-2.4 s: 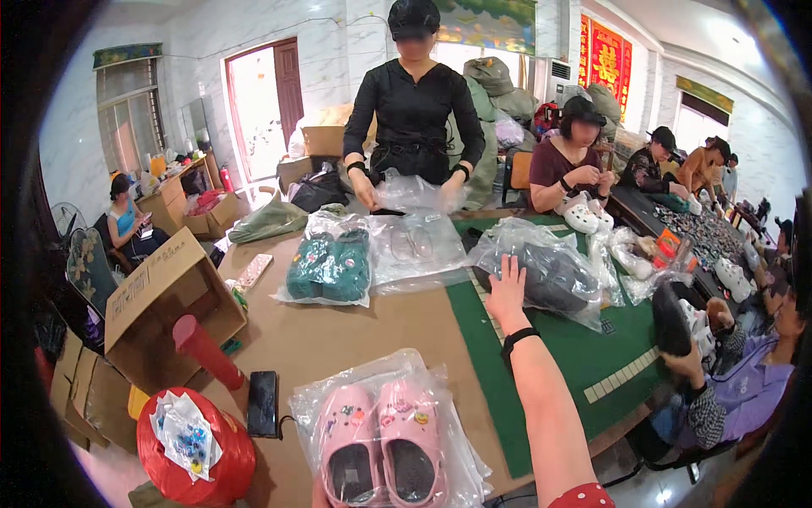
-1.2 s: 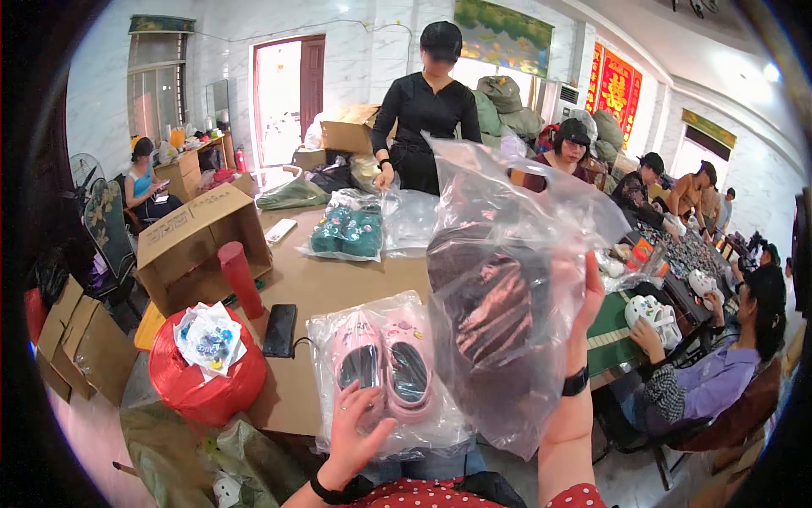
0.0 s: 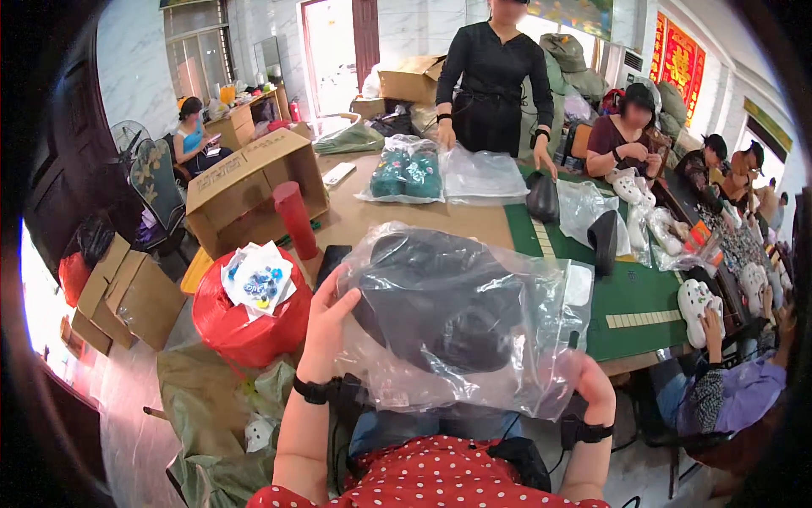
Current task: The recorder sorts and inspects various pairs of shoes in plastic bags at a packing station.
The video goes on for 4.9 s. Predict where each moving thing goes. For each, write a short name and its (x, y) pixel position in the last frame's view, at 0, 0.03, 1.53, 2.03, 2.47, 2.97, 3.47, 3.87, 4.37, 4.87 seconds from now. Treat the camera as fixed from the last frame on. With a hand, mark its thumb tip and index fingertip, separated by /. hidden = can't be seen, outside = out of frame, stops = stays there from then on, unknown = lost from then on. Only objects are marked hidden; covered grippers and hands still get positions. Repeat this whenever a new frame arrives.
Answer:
black clogs in clear plastic bag: (450, 317) (447, 318) (449, 319) (458, 312) (429, 311) (429, 311) (448, 303) (423, 308) (359, 294) (387, 309)
left hand: (357, 295)/(351, 265) (356, 292)/(351, 263) (404, 342)/(369, 293) (382, 308)/(351, 269) (376, 342)/(343, 301) (444, 420)/(445, 370) (456, 417)/(462, 371) (418, 389)/(383, 343) (308, 378)/(353, 355) (344, 345)/(383, 334)
right hand: (578, 381)/(552, 362) (577, 363)/(557, 346) unknown

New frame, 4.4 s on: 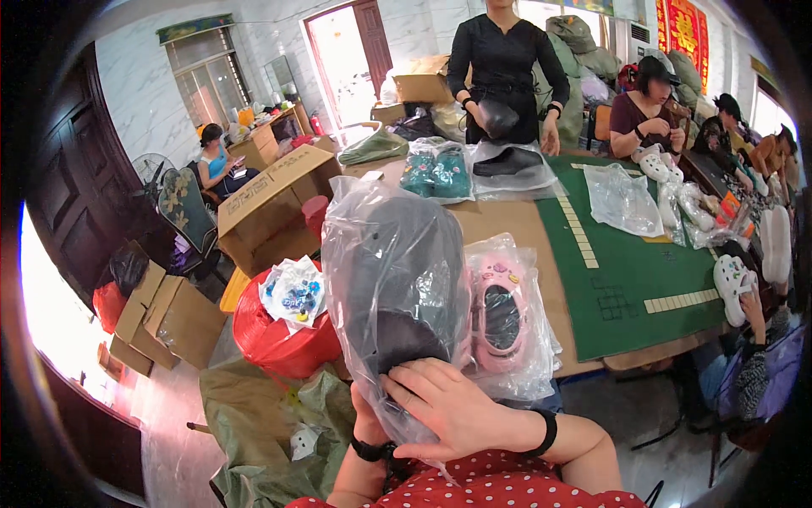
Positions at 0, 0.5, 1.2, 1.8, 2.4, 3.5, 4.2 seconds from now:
black clogs in clear plastic bag: (396, 298) (425, 311) (474, 310) (477, 316) (477, 315) (497, 312) (465, 305)
left hand: (350, 384)/(393, 359) (384, 349)/(422, 336) (404, 340)/(428, 330) (427, 352)/(423, 338) (443, 339)/(436, 325) (463, 359)/(435, 311) (452, 350)/(418, 311)
right hand: (399, 452)/(394, 385) (466, 391)/(478, 356) (527, 330)/(543, 299) (510, 346)/(543, 302) (502, 346)/(516, 326) (549, 325)/(533, 321) (499, 360)/(511, 323)

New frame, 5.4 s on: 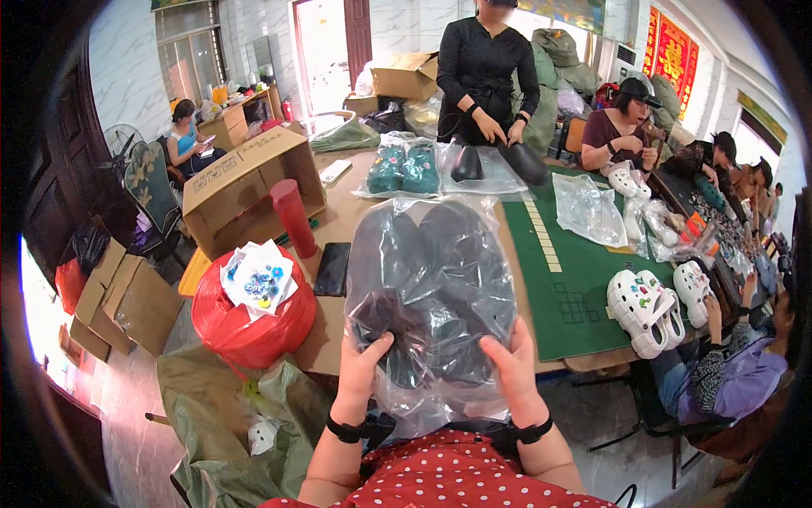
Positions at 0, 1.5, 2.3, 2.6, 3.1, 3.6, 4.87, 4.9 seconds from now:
black clogs in clear plastic bag: (429, 298) (436, 307) (434, 309) (434, 304) (474, 309) (401, 293) (406, 326) (405, 327)
left hand: (390, 336)/(374, 306) (394, 350)/(398, 330) (398, 364)/(401, 347) (396, 358)/(402, 338) (390, 355)/(373, 310) (383, 393)/(394, 339) (327, 343)/(385, 330) (325, 340)/(383, 328)
right hand: (482, 340)/(495, 308) (497, 329)/(500, 316) (489, 340)/(497, 325) (493, 347)/(500, 322) (506, 352)/(520, 329) (408, 432)/(415, 336) (456, 355)/(483, 310) (456, 355)/(486, 310)

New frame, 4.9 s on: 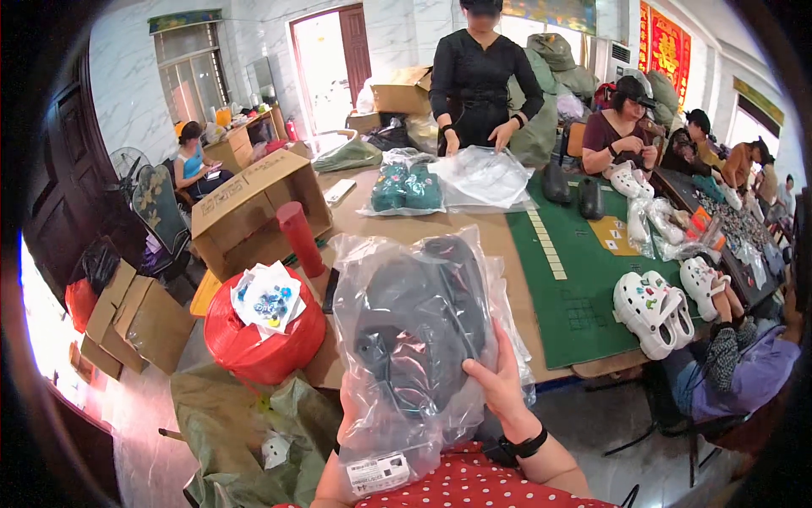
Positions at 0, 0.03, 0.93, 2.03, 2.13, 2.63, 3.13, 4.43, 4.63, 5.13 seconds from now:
black clogs in clear plastic bag: (412, 340) (411, 341) (443, 326) (451, 316) (452, 318) (450, 315) (451, 315) (276, 439) (283, 431) (268, 431)
green woven sack: (247, 434) (247, 434) (247, 434) (247, 434) (247, 434) (247, 434) (247, 434) (247, 434) (247, 434) (251, 479)
left hand: (336, 359)/(392, 345) (334, 356)/(390, 343) (398, 355)/(404, 330) (405, 328)/(410, 312) (406, 328)/(412, 311) (404, 327)/(411, 313) (404, 327)/(412, 313) (276, 445)/(260, 436) (288, 433)/(275, 431) (277, 453)/(250, 440)
right hand: (462, 367)/(488, 322) (462, 367)/(490, 321) (532, 341)/(543, 309) (521, 368)/(523, 349) (523, 365)/(524, 348) (525, 361)/(528, 345) (526, 362)/(528, 346) (530, 353)/(529, 344) (521, 357)/(519, 347) (480, 397)/(479, 382)

